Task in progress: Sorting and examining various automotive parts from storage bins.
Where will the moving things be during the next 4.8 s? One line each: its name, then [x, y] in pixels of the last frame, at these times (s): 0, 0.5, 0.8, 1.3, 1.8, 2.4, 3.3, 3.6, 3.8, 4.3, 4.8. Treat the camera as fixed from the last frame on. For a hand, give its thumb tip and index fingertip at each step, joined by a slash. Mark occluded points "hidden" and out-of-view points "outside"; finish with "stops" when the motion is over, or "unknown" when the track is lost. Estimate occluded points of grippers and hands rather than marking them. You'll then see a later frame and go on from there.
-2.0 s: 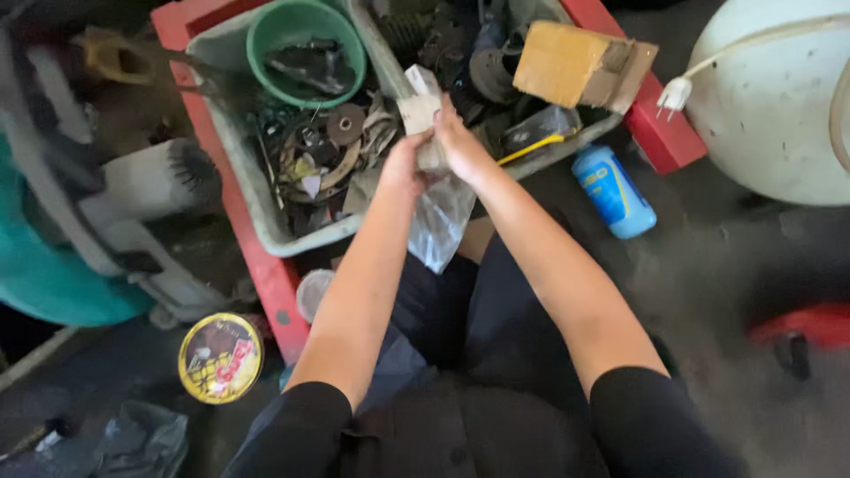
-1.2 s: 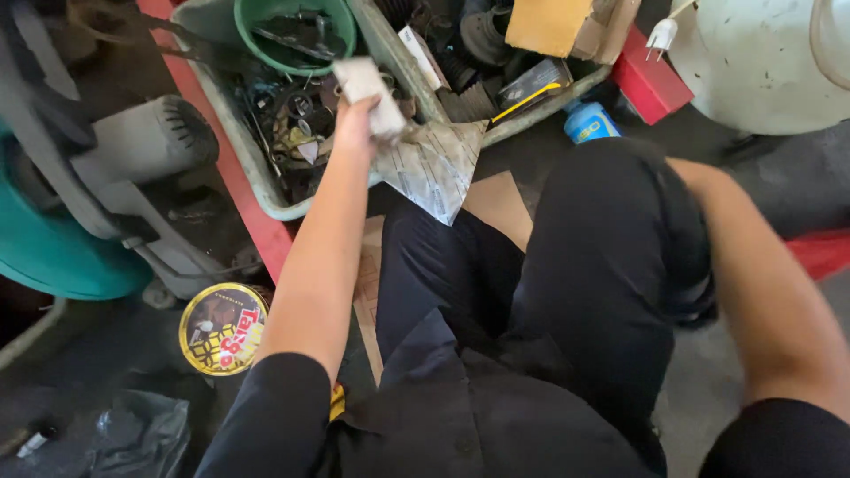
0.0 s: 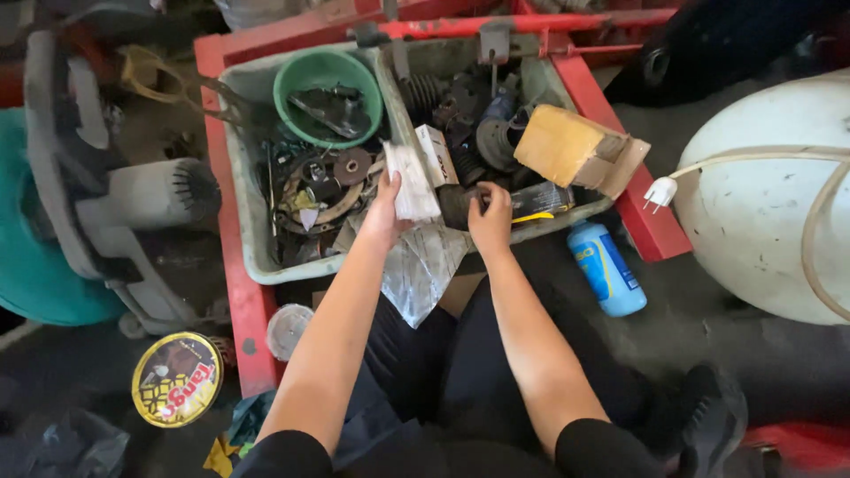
white ribbed block: [412, 183] [435, 175] [437, 191] [438, 177] [441, 138] [449, 141] [436, 131] [375, 147] [356, 149] [317, 144] [305, 152]
left hand: [396, 172]/[391, 165] [429, 196]/[414, 157] [401, 201]/[389, 171] [255, 263]/[217, 253] [255, 268]/[218, 254] [255, 267]/[222, 254] [255, 266]/[223, 252] [256, 268]/[229, 253] [260, 269]/[232, 254] [266, 268]/[238, 252] [265, 266]/[237, 249]
right hand: [474, 198]/[481, 184] [448, 188]/[479, 160] [435, 206]/[479, 161] [443, 208]/[457, 179] [444, 168]/[468, 134] [453, 159]/[465, 143] [456, 150]/[472, 139] [390, 168]/[397, 150] [362, 167]/[373, 155] [315, 172]/[346, 135] [345, 200]/[345, 170]

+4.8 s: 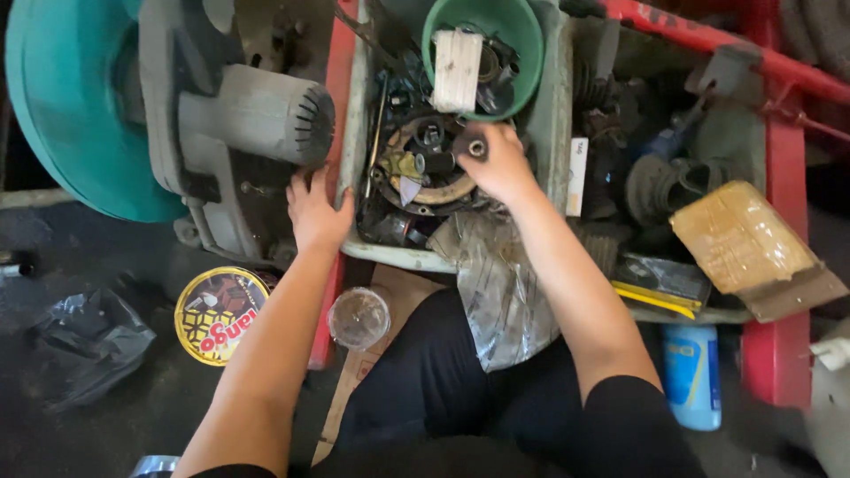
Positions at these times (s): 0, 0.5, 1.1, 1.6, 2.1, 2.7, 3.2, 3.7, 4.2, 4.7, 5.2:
dirty grey rag: [510, 176] [510, 176] [529, 167] [640, 168] [532, 175] [502, 189] stops
pale lavender scrap: [409, 190] [409, 190] [409, 190] [409, 190] [409, 190] [405, 180] [401, 173] [426, 192] [439, 182] [458, 195] [425, 200]
yellow-green rag: [402, 165] [402, 165] [402, 165] [402, 165] [402, 165] [402, 165] [399, 167] [420, 193] stops
left hand: [349, 193]/[325, 162] [346, 193]/[324, 163] [345, 191]/[322, 162] [347, 191]/[322, 161] [348, 199]/[333, 169] [354, 202]/[338, 170] stops
right hand: [466, 156]/[483, 119] [518, 231]/[518, 208] [549, 176]/[547, 147] [650, 173]/[664, 150] [467, 220]/[480, 185] [413, 190]/[420, 177] [408, 165]/[422, 146] [433, 194]/[428, 180] [437, 188]/[435, 151] [472, 198]/[465, 186] [423, 213]/[419, 186]

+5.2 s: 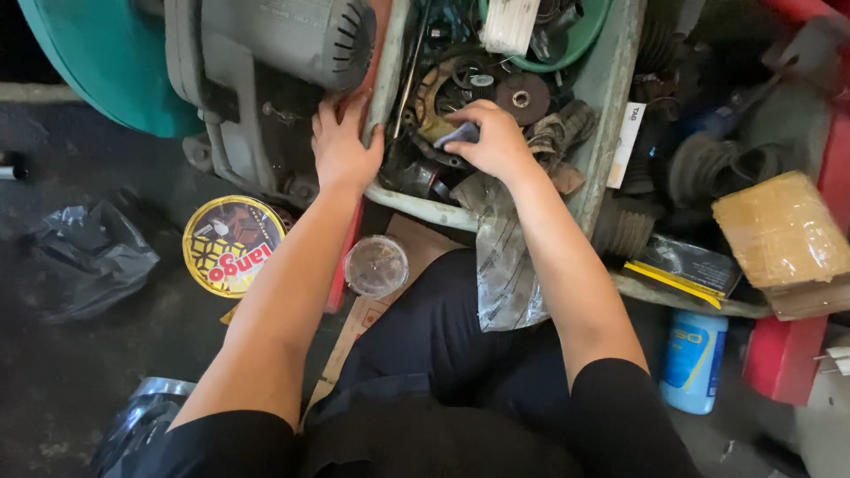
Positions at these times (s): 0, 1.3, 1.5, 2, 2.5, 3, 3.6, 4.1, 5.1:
thin metal ring: hidden [534, 33] [516, 38] [538, 21] outside outside stops
pale lavender scrap: [457, 134] [533, 47] [519, 52] [541, 27] [546, 14] outside [451, 133] [492, 99] hidden
yellow-green rag: [433, 127] [433, 127] [433, 127] [433, 127] [433, 127] [433, 127] [440, 125] [487, 68] [386, 116]
right hand: [449, 150]/[449, 118] [556, 38]/[561, 34] [541, 40]/[542, 38] [557, 30]/[568, 20] [556, 18]/[559, 11] outside [457, 135]/[453, 118] [501, 85]/[508, 54] [387, 127]/[403, 94]

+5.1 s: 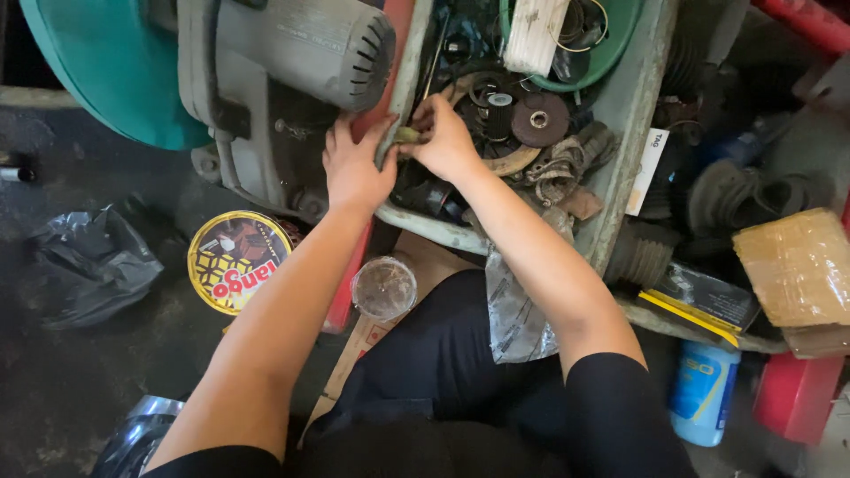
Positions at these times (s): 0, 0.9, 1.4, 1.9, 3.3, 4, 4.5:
metal head gasket: outside outside outside hidden outside [542, 2] [651, 13]
right hand: [403, 149]/[422, 117] [430, 30]/[443, 5] [444, 40]/[460, 11] [451, 43]/outside [469, 15]/outside [572, 25]/[596, 7] [628, 97]/[646, 62]

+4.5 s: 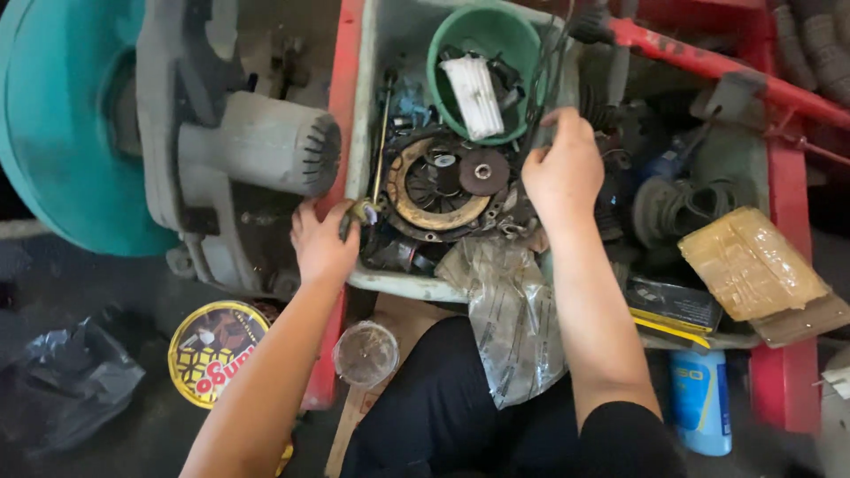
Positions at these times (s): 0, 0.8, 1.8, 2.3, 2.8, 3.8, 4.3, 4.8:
metal head gasket: [545, 82] [496, 62] [503, 108] stops
crumpled blue glove: [412, 101] [412, 101] [410, 82] [416, 80] [397, 76] [372, 199] [370, 192] [369, 190]
crumpled blue glove: hidden hidden hidden hidden [401, 114] [401, 114] [395, 101] [388, 87]
right hand: [545, 149]/[551, 120] [461, 130]/[481, 104] [398, 117]/[408, 97] [409, 107]/[411, 101] [423, 98]/[416, 66] [389, 160]/[393, 146] [410, 123]/[420, 110] [407, 102]/[408, 66]

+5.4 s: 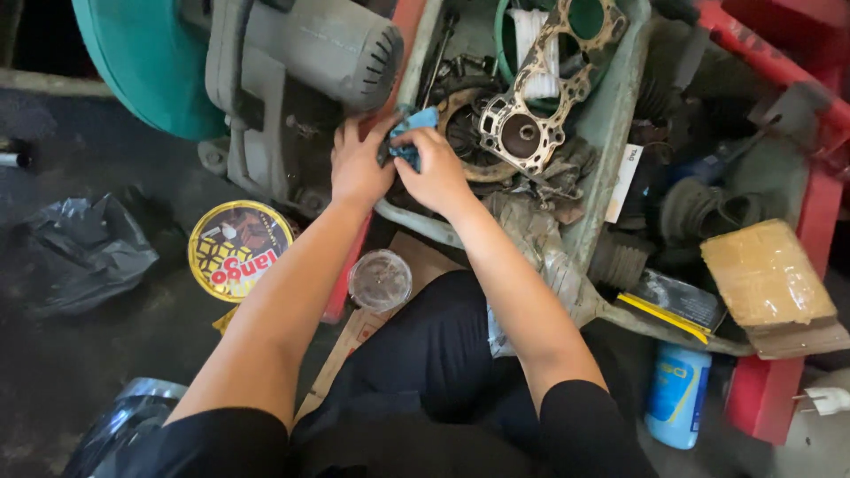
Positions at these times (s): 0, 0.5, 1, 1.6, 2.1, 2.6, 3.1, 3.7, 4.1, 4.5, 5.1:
yellow-green rag: hidden hidden hidden [359, 290] [297, 333] [272, 314] hidden hidden hidden hidden hidden
metal head gasket: [551, 80] [551, 80] [551, 80] [551, 80] [551, 80] [551, 80] [551, 80] [551, 80] [531, 90] [534, 100] [491, 52]
crumpled blue glove: [402, 149] [407, 150] [408, 145] [345, 277] [274, 332] [267, 327] hidden hidden hidden hidden hidden
crumpled blue glove: [420, 122] [418, 127] [414, 125] [356, 254] [276, 318] [287, 303] hidden hidden hidden hidden hidden
left hand: [393, 164]/[392, 120] [391, 163]/[400, 127] [387, 160]/[394, 125] [358, 302]/[329, 263] [298, 346]/[260, 331] [321, 341]/[301, 318] [367, 275]/[362, 265] [385, 179]/[368, 146] stops
right hand: [398, 162]/[399, 143] [460, 172]/[466, 139] [421, 212]/[423, 195] [374, 303]/[375, 270] [298, 347]/[286, 336] [301, 325]/[293, 309] [444, 308]/[422, 284] [541, 250]/[540, 238] [531, 146]/[547, 135] [549, 123]/[549, 117] [498, 86]/[510, 71]

